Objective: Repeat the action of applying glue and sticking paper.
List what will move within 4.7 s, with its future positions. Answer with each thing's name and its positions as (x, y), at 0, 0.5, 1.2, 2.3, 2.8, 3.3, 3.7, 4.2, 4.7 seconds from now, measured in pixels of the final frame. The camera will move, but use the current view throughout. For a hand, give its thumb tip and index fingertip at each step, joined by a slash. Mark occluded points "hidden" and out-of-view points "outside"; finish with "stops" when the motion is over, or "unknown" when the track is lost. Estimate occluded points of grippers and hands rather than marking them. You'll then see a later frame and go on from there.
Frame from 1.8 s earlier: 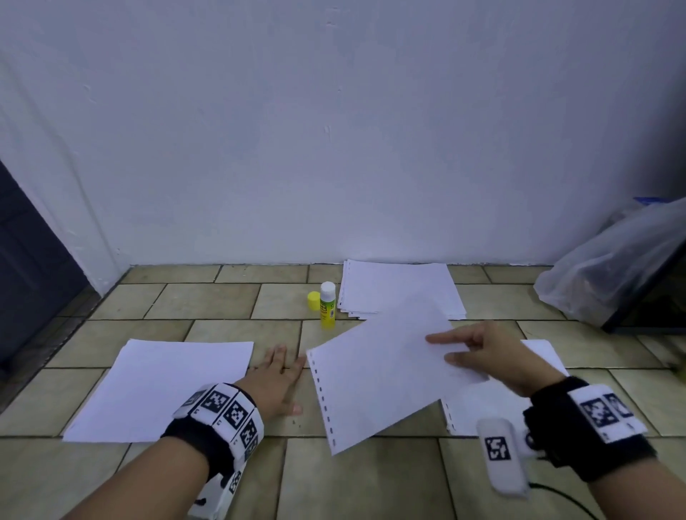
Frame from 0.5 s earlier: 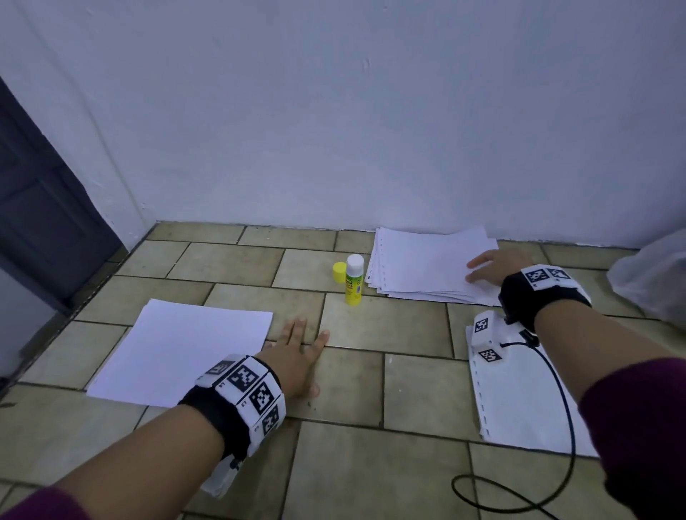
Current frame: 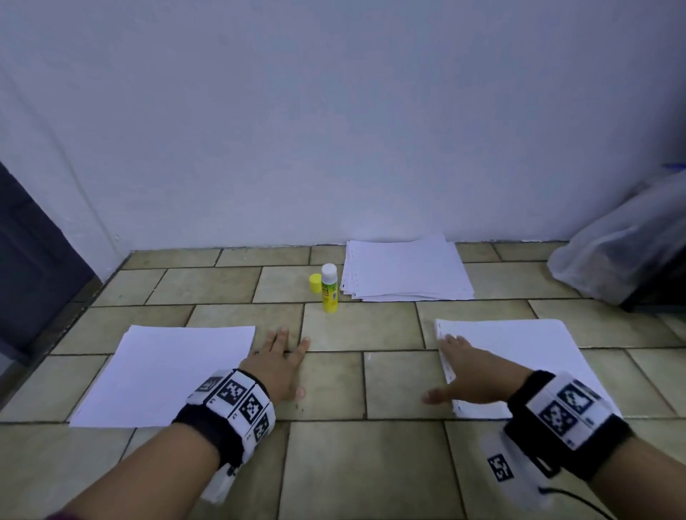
white perforated paper sheet: (166, 373) (168, 372) (181, 353) (343, 375) (338, 375) stops
white perforated paper sheet: hidden hidden (106, 375) (238, 364) (253, 362) (251, 363) (219, 362) (193, 370) (193, 367)
left hand: (301, 389)/(306, 336) (236, 395)/(212, 364) (238, 386)/(226, 362) (340, 352)/(336, 335) (242, 351)/(202, 328) (232, 377)/(227, 321) (176, 388)/(167, 333) (156, 365)/(166, 344) (221, 407)/(222, 330)
right hand: (419, 396)/(439, 330) (416, 400)/(441, 336) (417, 387)/(435, 339) (357, 371)/(369, 340) (354, 405)/(370, 354) (354, 404)/(368, 350) stops

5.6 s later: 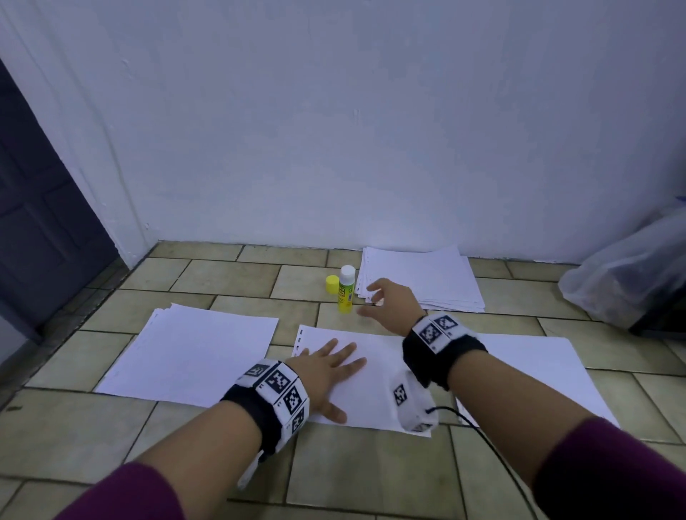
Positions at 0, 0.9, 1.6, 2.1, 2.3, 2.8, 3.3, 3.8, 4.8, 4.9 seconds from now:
yellow glue stick: (346, 288) (415, 297) (414, 331) (445, 339) (444, 310) (385, 304) (395, 334) (428, 354) (379, 300) (386, 309)
left hand: (343, 420)/(363, 356) (361, 412)/(361, 350) (362, 413)/(374, 346) (335, 383)/(365, 346) (350, 404)/(353, 347) (351, 401)/(351, 345) (350, 401)/(356, 343) (341, 392)/(352, 346) (352, 394)/(357, 349) (352, 395)/(357, 348)
right hand: (355, 308)/(367, 290) (407, 307)/(411, 285) (411, 339)/(404, 324) (437, 348)/(447, 327) (439, 304)/(447, 300) (380, 305)/(386, 295) (396, 338)/(393, 320) (420, 354)/(426, 341) (381, 304)/(380, 290) (388, 309)/(385, 296)

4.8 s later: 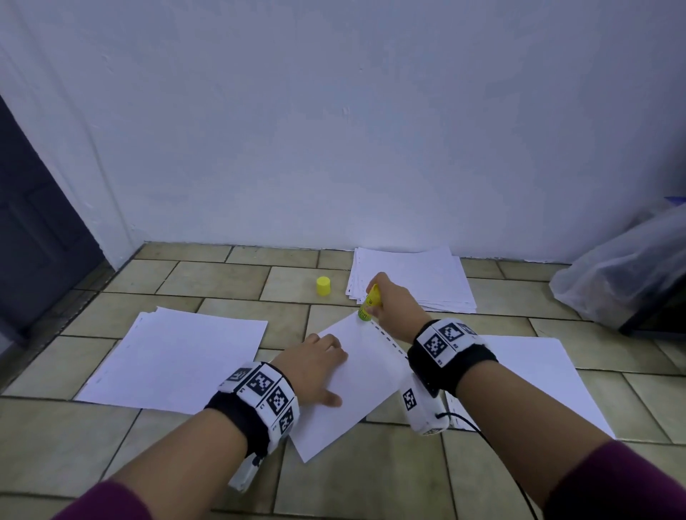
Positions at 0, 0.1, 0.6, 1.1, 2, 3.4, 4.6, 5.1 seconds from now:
white perforated paper sheet: (343, 377) (344, 377) (342, 386) (358, 387) (361, 392) (345, 367) (349, 422) (349, 422)
white perforated paper sheet: (531, 375) (531, 375) (531, 375) (531, 375) (531, 375) (531, 375) (520, 387) (518, 366)
yellow glue stick: (370, 302) (377, 311) (419, 340) (396, 311) (422, 359) (333, 293) stops
left hand: (343, 399)/(348, 352) (342, 399)/(347, 351) (337, 396)/(357, 349) (338, 387)/(345, 347) (335, 382)/(344, 348) (305, 392)/(312, 334) (310, 399)/(317, 341) (312, 400)/(317, 342)
right hand: (372, 306)/(371, 292) (379, 311)/(376, 298) (415, 331)/(424, 324) (397, 303)/(404, 298) (417, 364)/(412, 347) (333, 304)/(333, 279) (465, 381)/(477, 354) (504, 339)/(506, 347)

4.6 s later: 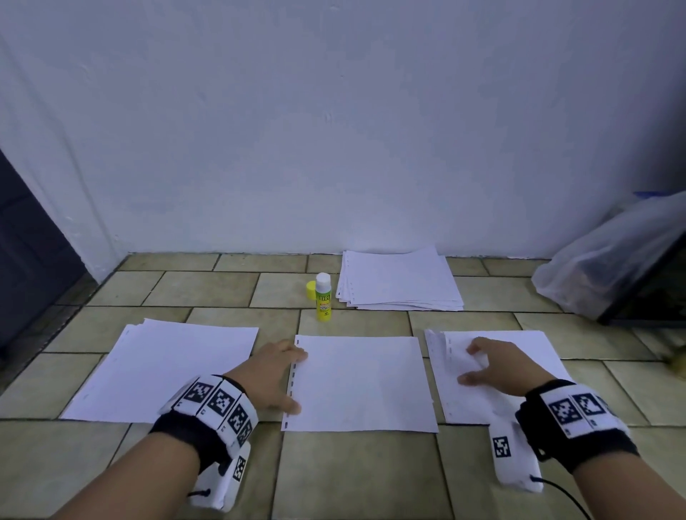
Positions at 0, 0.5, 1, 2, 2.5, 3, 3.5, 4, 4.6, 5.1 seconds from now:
white perforated paper sheet: (504, 375) (499, 354) (372, 375) (367, 372) (368, 373) (368, 374) (365, 377) (366, 383) stops
left hand: (304, 403)/(309, 345) (306, 404)/(309, 346) (308, 405)/(310, 348) (308, 405)/(314, 350) (306, 405)/(313, 348) (300, 401)/(308, 348) (295, 404)/(297, 381) (290, 414)/(291, 382) (296, 408)/(301, 351) (301, 390)/(302, 351)
right hand: (456, 377)/(466, 350) (491, 334)/(493, 341) (321, 374)/(333, 360) (312, 369)/(332, 347) (310, 373)/(330, 350) (310, 381)/(326, 356) (308, 384)/(326, 355) (319, 383)/(325, 357) (320, 394)/(328, 354) (315, 393)/(326, 355)

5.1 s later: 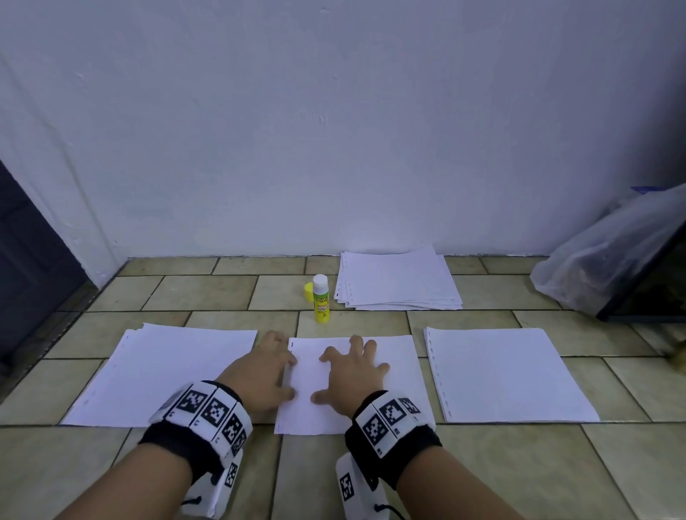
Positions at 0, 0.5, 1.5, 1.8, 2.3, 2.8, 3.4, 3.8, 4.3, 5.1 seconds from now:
white perforated paper sheet: (354, 383) (348, 383) (341, 393) (337, 410) (346, 404) (355, 404) (340, 401) (337, 396) (337, 413) (351, 410)
left hand: (300, 392)/(300, 353) (305, 403)/(297, 354) (307, 407)/(325, 383) (312, 395)/(324, 385) (317, 410)/(310, 343) (317, 412)/(310, 345) (311, 414)/(309, 357) (313, 407)/(298, 345) (326, 413)/(341, 366) (332, 424)/(322, 352)
right hand: (314, 395)/(325, 356) (352, 364)/(353, 350) (352, 382)/(359, 357) (328, 411)/(357, 365) (333, 407)/(326, 364) (365, 361)/(375, 336) (297, 413)/(308, 363) (366, 382)/(363, 350) (370, 395)/(359, 362) (355, 428)/(370, 372)

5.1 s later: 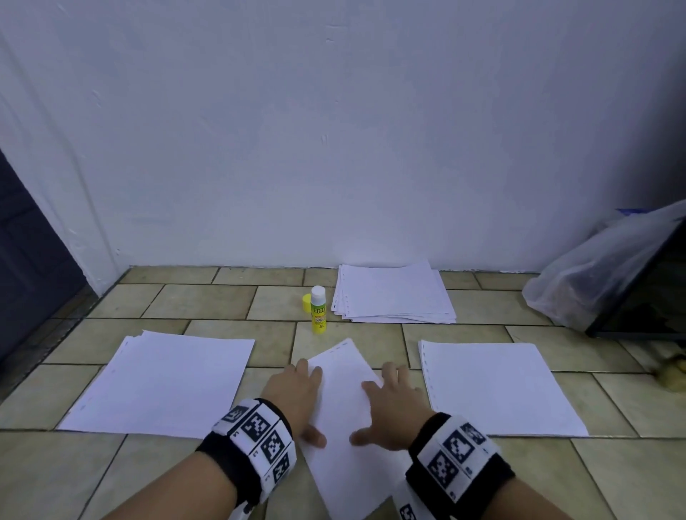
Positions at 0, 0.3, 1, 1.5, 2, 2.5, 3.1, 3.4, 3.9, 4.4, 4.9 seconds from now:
white perforated paper sheet: (163, 382) (163, 382) (163, 382) (163, 382) (163, 382) (163, 382) (163, 382) (163, 382) (163, 382) (174, 380) (309, 393)
white perforated paper sheet: (345, 420) (341, 409) (346, 401) (372, 377) (408, 258) (393, 289) stops
left hand: (326, 434)/(318, 363) (301, 395)/(294, 374) (295, 399)/(281, 354) (293, 395)/(291, 356) (290, 390)/(286, 353) (288, 388)/(287, 355) (285, 391)/(284, 357) (286, 388)/(288, 356) (256, 370)/(245, 357) (206, 400)/(219, 380) (330, 397)/(337, 377)
right hand: (348, 438)/(365, 383) (363, 433)/(355, 375) (363, 398)/(383, 330) (425, 387)/(406, 371) (455, 271)/(444, 256) (423, 293)/(420, 288) (419, 289)/(430, 278) (447, 356)/(434, 323) (432, 400)/(435, 344) (431, 400)/(434, 342) (438, 397)/(434, 363)

